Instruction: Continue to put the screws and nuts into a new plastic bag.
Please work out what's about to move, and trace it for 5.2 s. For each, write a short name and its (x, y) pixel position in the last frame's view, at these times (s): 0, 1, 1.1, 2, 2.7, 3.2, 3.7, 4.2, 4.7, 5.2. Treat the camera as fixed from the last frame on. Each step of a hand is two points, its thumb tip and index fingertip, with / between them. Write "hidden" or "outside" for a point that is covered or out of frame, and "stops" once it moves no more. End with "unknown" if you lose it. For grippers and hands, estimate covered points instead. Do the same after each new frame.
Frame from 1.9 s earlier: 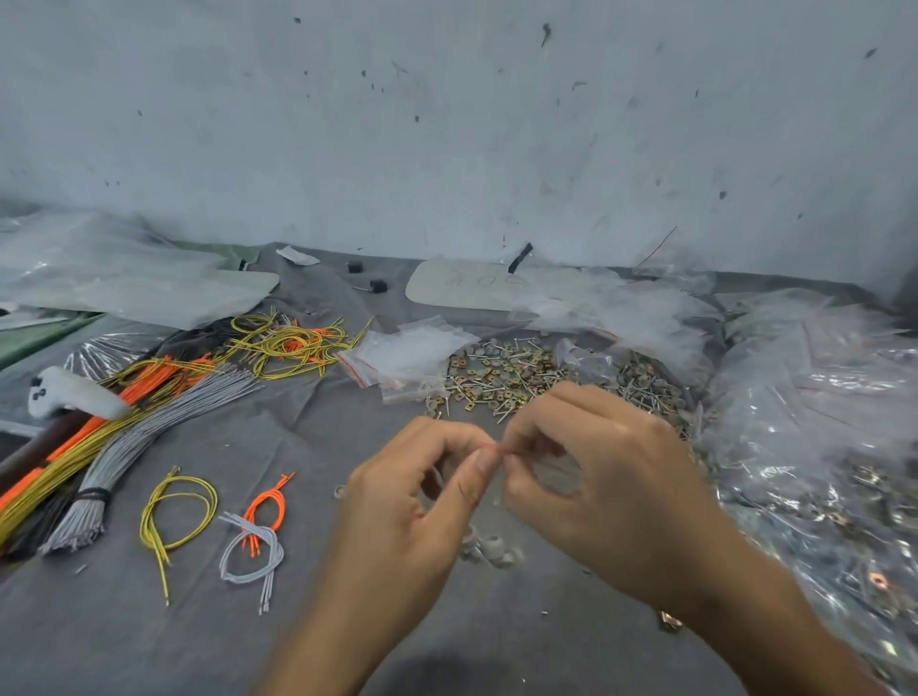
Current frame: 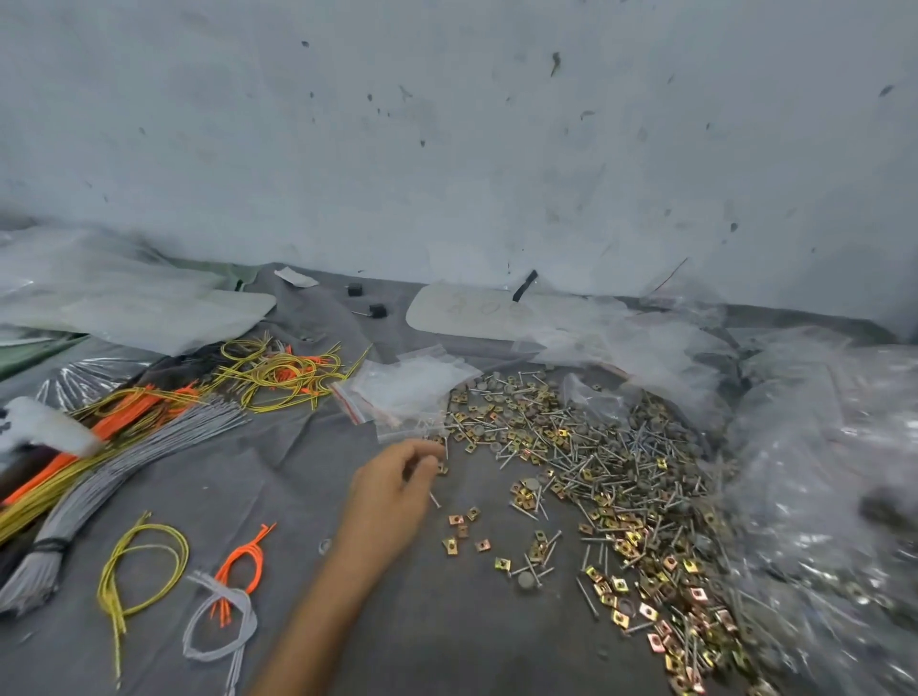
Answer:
small clear zip bag: (409, 423) hidden hidden (428, 590) (466, 530) (463, 556) (455, 558) (418, 528) (388, 531) (385, 537)

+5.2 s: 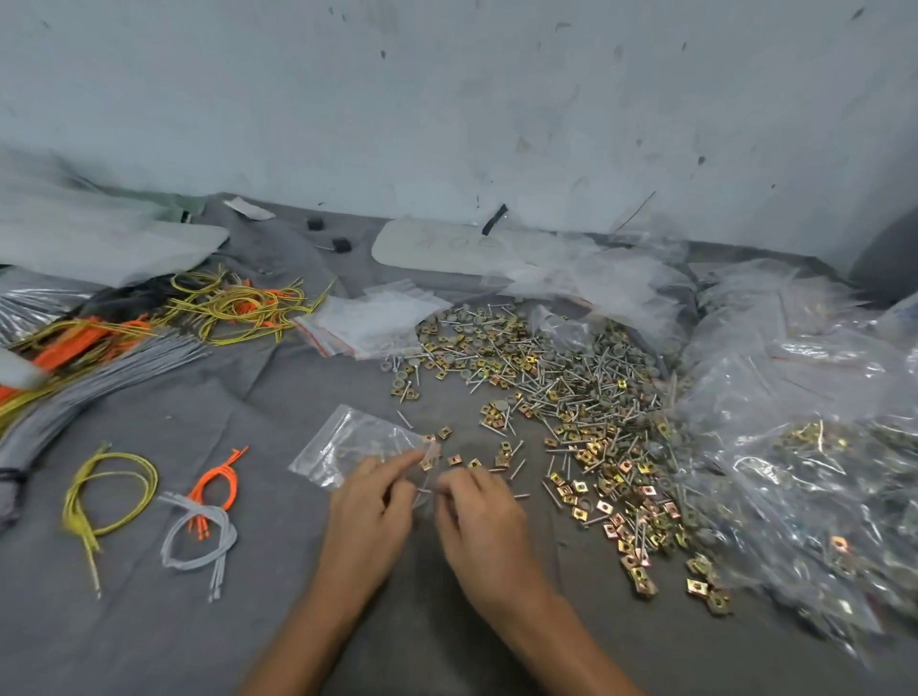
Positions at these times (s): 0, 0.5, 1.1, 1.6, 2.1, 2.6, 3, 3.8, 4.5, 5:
right hand: (438, 495)/(436, 494) (532, 455)/(511, 435) (535, 463)/(544, 471) (428, 469)/(429, 455) (513, 461)/(508, 449) (512, 466)/(510, 473) (419, 482)/(401, 466) (516, 478)/(516, 480) (444, 459)/(431, 449) (523, 419)/(520, 429)

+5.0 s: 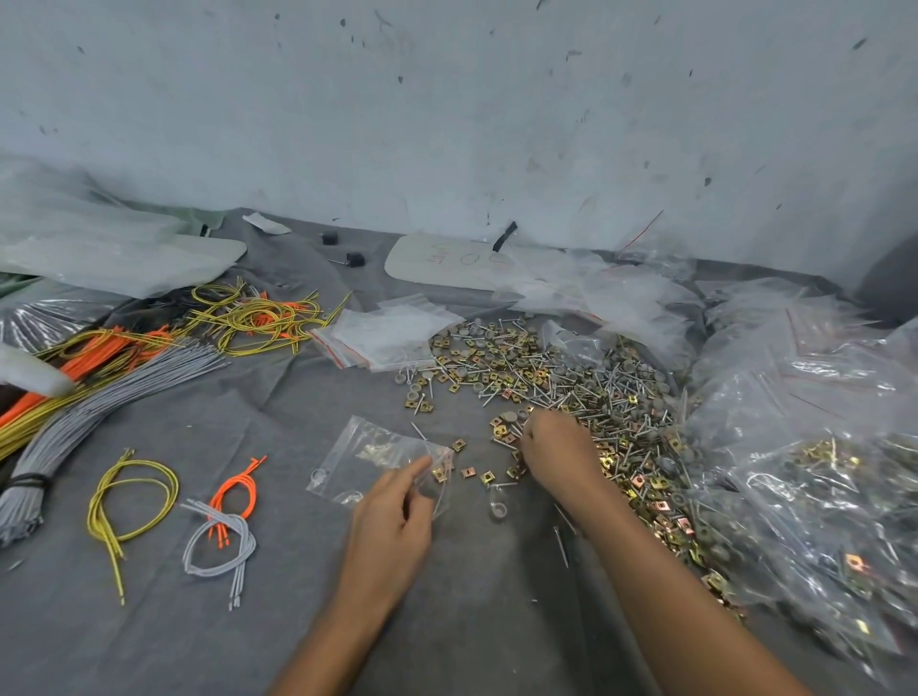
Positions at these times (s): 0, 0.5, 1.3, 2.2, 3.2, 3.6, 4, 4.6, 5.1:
right hand: (536, 433)/(533, 443) (472, 493)/(482, 498) (432, 493)/(418, 468) (566, 427)/(569, 433) (428, 492)/(409, 476) (488, 473)/(480, 475) (431, 500)/(415, 490) (473, 486)/(487, 488) (496, 433)/(492, 423)

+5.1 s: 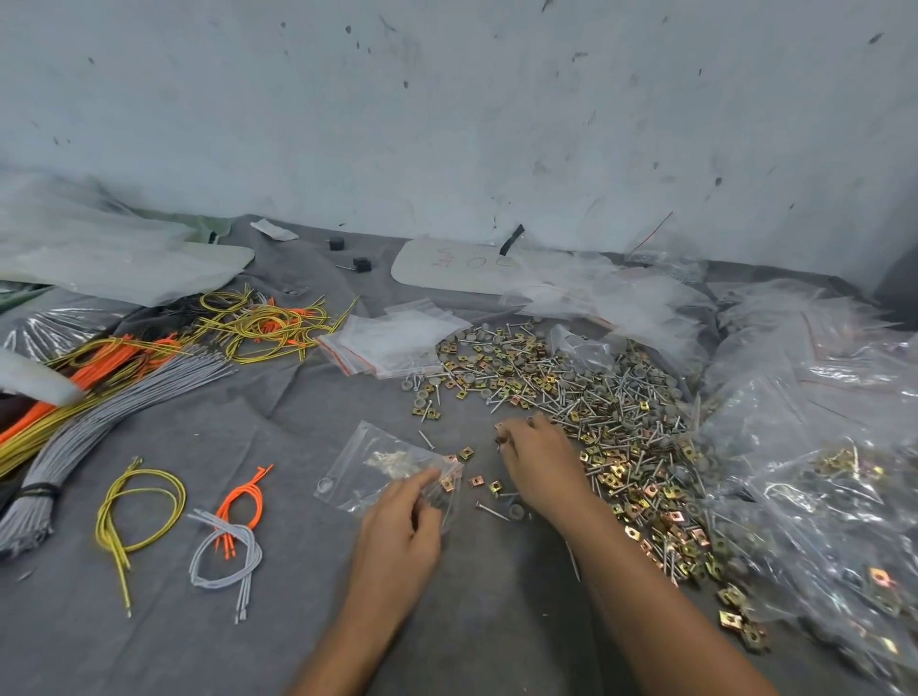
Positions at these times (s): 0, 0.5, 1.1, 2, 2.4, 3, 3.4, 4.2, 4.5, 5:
right hand: (505, 441)/(500, 430) (497, 448)/(492, 434) (502, 445)/(494, 436) (475, 468)/(472, 463) (482, 473)/(490, 477) (437, 497)/(433, 490) (499, 470)/(489, 464) (507, 470)/(505, 473) (445, 487)/(450, 490) (466, 490)/(463, 478)

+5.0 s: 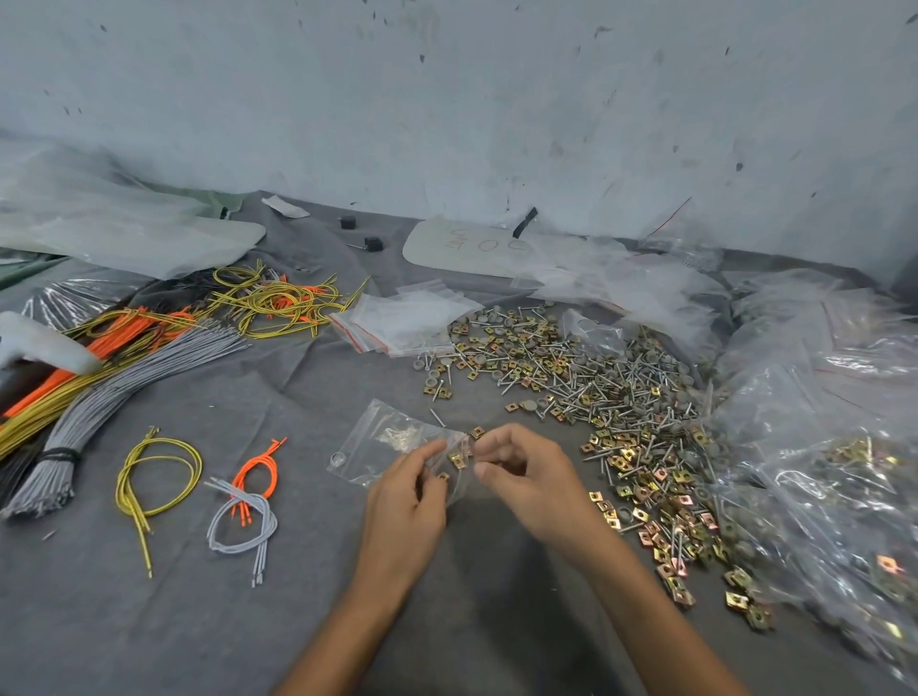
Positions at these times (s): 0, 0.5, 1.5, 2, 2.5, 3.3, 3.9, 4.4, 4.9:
right hand: (478, 468)/(476, 455) (448, 467)/(431, 462) (533, 479)/(539, 475) (521, 451)/(532, 460) (508, 459)/(524, 464) (527, 402)/(519, 393) (474, 458)/(467, 449) (462, 494)/(444, 481) (591, 408)/(577, 408)

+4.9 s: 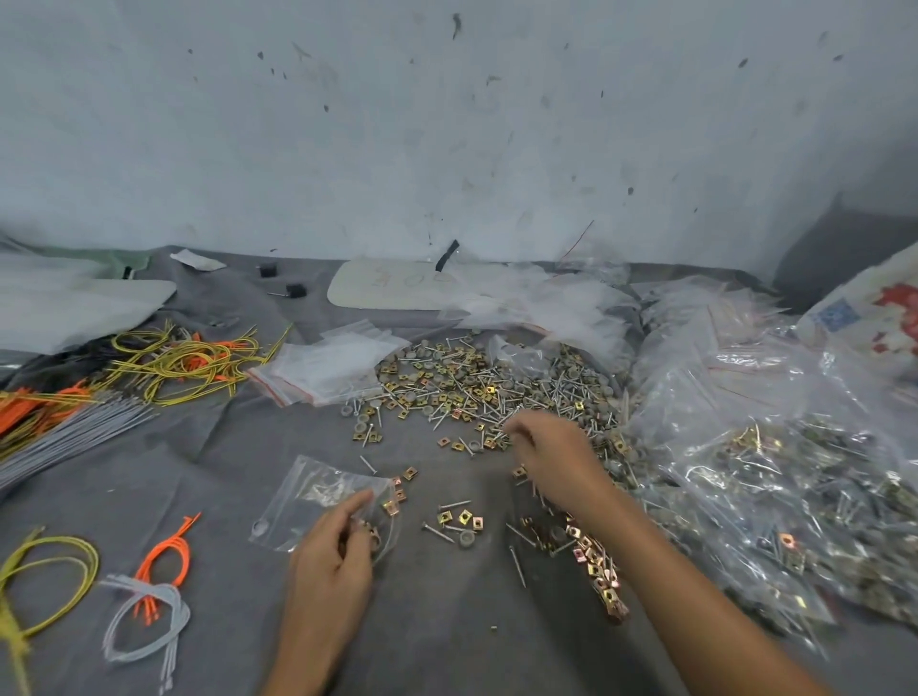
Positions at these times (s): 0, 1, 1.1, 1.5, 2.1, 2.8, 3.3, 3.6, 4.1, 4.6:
right hand: (516, 433)/(503, 435) (542, 386)/(539, 375) (544, 386)/(543, 379) (549, 380)/(539, 379) (548, 365)/(547, 369) (375, 516)/(374, 507) (431, 407)/(426, 413) (428, 356)/(423, 360) (405, 358)/(403, 354) (416, 372)/(413, 375)

